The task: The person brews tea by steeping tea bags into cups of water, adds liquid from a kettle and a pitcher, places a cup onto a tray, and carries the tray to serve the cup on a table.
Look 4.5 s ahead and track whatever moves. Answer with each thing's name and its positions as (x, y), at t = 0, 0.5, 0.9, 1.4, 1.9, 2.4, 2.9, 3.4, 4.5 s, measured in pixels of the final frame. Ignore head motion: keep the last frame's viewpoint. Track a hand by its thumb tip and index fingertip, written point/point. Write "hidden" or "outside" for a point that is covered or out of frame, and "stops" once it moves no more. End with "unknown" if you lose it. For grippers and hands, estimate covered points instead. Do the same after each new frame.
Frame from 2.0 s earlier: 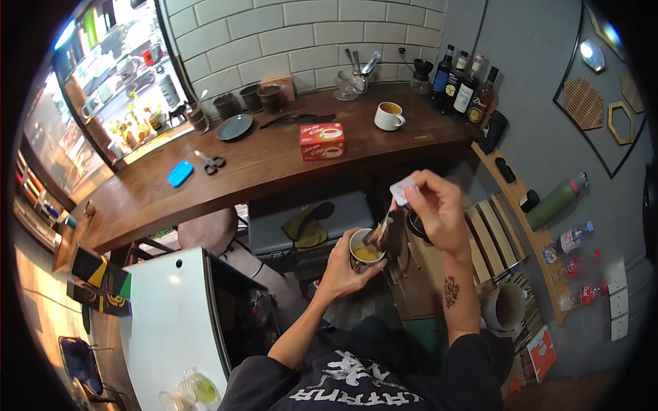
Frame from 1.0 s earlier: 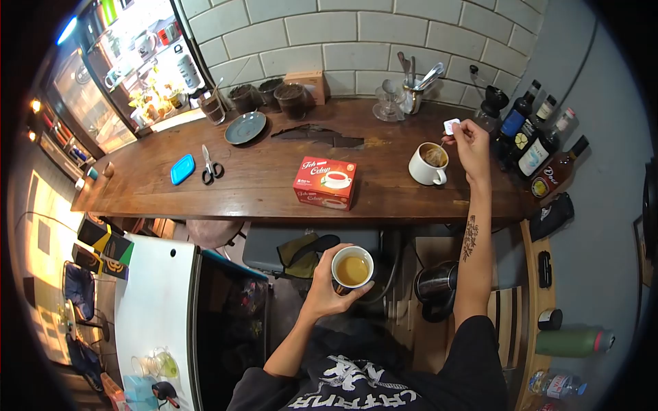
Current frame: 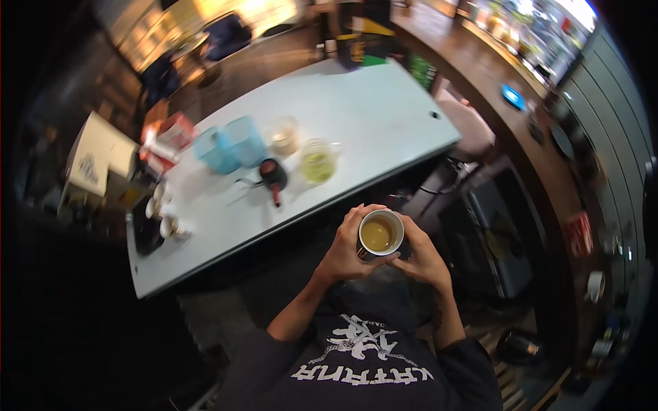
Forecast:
white mug with gold handle: (380, 234) (232, 246) (203, 226) (216, 206) (212, 204) (215, 205) (226, 203) stops
white mug with gold handle: (174, 228) (174, 228) (174, 228) (174, 228) (174, 228) (170, 222) (186, 181) (196, 176) (196, 176)
left hand: (392, 254)/(384, 210) (241, 253)/(213, 233) (210, 227)/(187, 215) (167, 240)/(153, 228) (183, 232)/(166, 218) (177, 228)/(167, 209) (193, 190)/(185, 171) (202, 186)/(195, 167) (254, 235)/(265, 238)
right hand: (385, 259)/(388, 216) (236, 257)/(222, 233) (202, 234)/(195, 215) (210, 220)/(207, 195) (207, 216)/(208, 185) (207, 218)/(212, 190) (216, 214)/(225, 188) (219, 211)/(228, 185) (311, 270)/(318, 265)

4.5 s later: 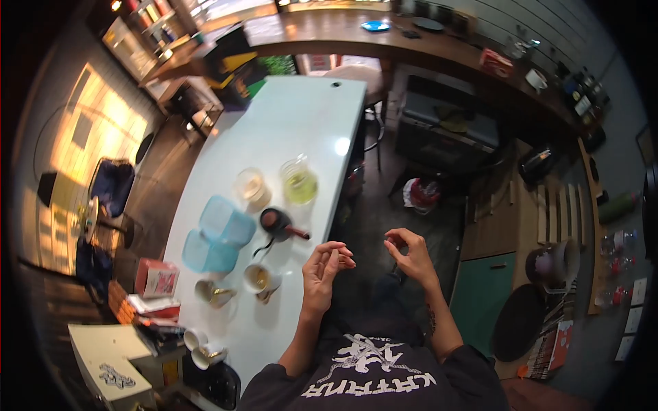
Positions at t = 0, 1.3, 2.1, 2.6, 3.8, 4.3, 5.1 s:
olive green cloth with black trim: (452, 119) (457, 116) (419, 310) outside (239, 382) (238, 375) (228, 365)
left hand: (334, 254)/(343, 248) (408, 201)/(413, 205) (380, 287)/(377, 269) (317, 372)/(313, 368) (259, 352)/(252, 350) (283, 352)/(262, 344) (250, 336)/(231, 328)
right hand: (387, 244)/(387, 236) (457, 131)/(455, 132) (407, 273)/(415, 268) (319, 361)/(309, 362) (286, 346)/(265, 339) (282, 344)/(264, 326) (249, 332)/(233, 317)

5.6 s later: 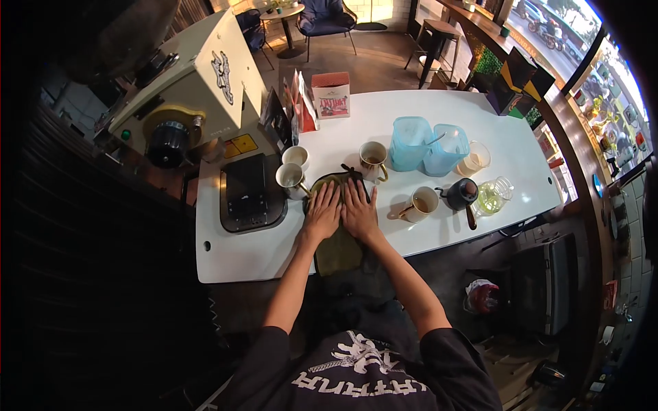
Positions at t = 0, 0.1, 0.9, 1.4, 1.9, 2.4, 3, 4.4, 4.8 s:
olive green cloth with black trim: (339, 221) (338, 223) (341, 241) (336, 223) (339, 217) (341, 216) (343, 204) (336, 242) (336, 242)
left hand: (339, 206)/(337, 186) (339, 210)/(337, 190) (346, 257)/(344, 234) (341, 211)/(339, 189) (338, 207)/(337, 175) (348, 197)/(336, 166) (345, 178)/(338, 153) (342, 257)/(341, 232) (343, 258)/(341, 233)
right hand: (343, 206)/(347, 183) (343, 210)/(347, 187) (351, 258)/(357, 233) (343, 213)/(347, 191) (338, 195)/(339, 175) (337, 184)/(334, 166) (332, 169)/(329, 153) (352, 258)/(354, 237) (351, 260)/(354, 240)

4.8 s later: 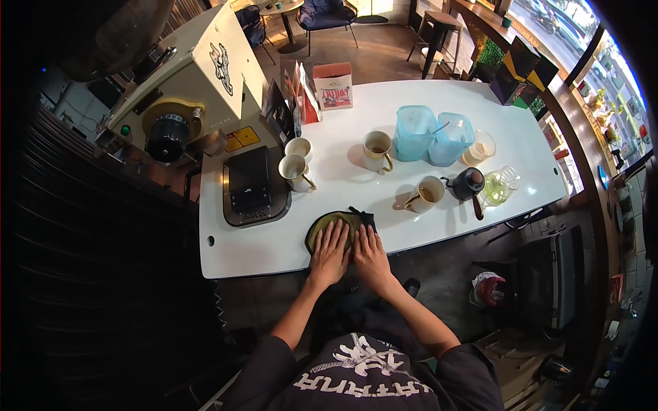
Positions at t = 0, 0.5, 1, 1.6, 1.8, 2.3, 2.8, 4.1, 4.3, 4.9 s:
olive green cloth with black trim: (341, 234) (332, 223) (328, 236) (320, 227) (320, 229) (327, 236) (328, 235) (461, 291) (495, 297) (551, 311)
left hand: (348, 250)/(346, 225) (337, 219)/(337, 196) (333, 250)/(327, 226) (320, 218)/(315, 196) (322, 225)/(319, 203) (303, 230)/(299, 215) (308, 257)/(298, 258) (443, 274)/(448, 267) (493, 276)/(499, 273) (570, 285)/(570, 282)
right hand: (357, 252)/(359, 232) (350, 224)/(352, 201) (346, 253)/(346, 230) (330, 225)/(329, 203) (334, 232)/(335, 210) (349, 245)/(351, 224) (361, 247)/(370, 236) (496, 316)/(507, 300) (526, 323)/(537, 312) (563, 343)/(571, 336)

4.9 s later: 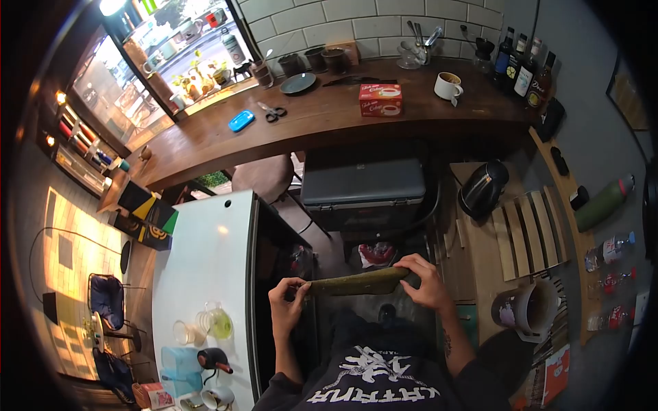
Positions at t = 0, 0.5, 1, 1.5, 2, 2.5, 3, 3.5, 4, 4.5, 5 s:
olive green cloth with black trim: (356, 283) (364, 195) (370, 189) (370, 189) (370, 189) hidden hidden hidden hidden hidden hidden
left hand: (307, 283)/(303, 282) (325, 183)/(320, 176) (349, 245)/(350, 240) (423, 272)/(419, 278) (421, 307)/(418, 309) (297, 407)/(299, 406) outside outside (220, 396)/(201, 399) (224, 397)/(207, 400) (225, 398)/(207, 400)
right hand: (403, 281)/(396, 268) (391, 173)/(391, 159) (400, 258)/(401, 253) (442, 282)/(440, 283) (429, 306)/(430, 317) (294, 379)/(303, 383) (253, 400)/(258, 399) (226, 372)/(214, 361) (225, 369)/(196, 356) (225, 362)/(197, 352) (212, 368)/(183, 362)

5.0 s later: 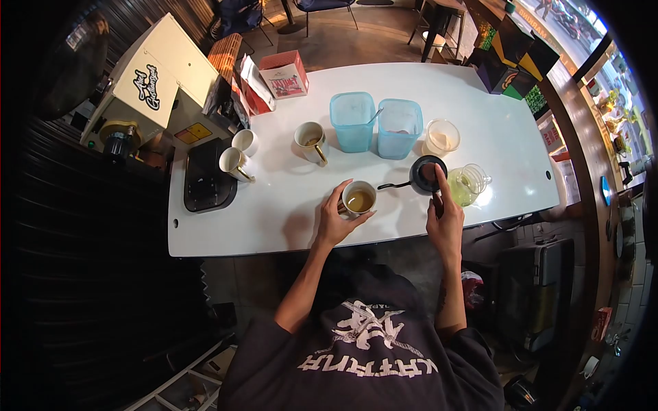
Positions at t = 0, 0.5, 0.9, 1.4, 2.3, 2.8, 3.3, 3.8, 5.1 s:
black gooseneck kettle: (428, 175) (421, 166) (421, 164) (420, 173) (422, 191) (422, 190) (423, 189) (429, 186) (412, 171)
right hand: (434, 207)/(441, 165) (431, 199)/(427, 159) (432, 197)/(426, 157) (430, 203)/(430, 163) (424, 214)/(438, 183) (422, 212)/(438, 183) (424, 212)/(440, 182) (432, 210)/(444, 177) (423, 204)/(415, 167)

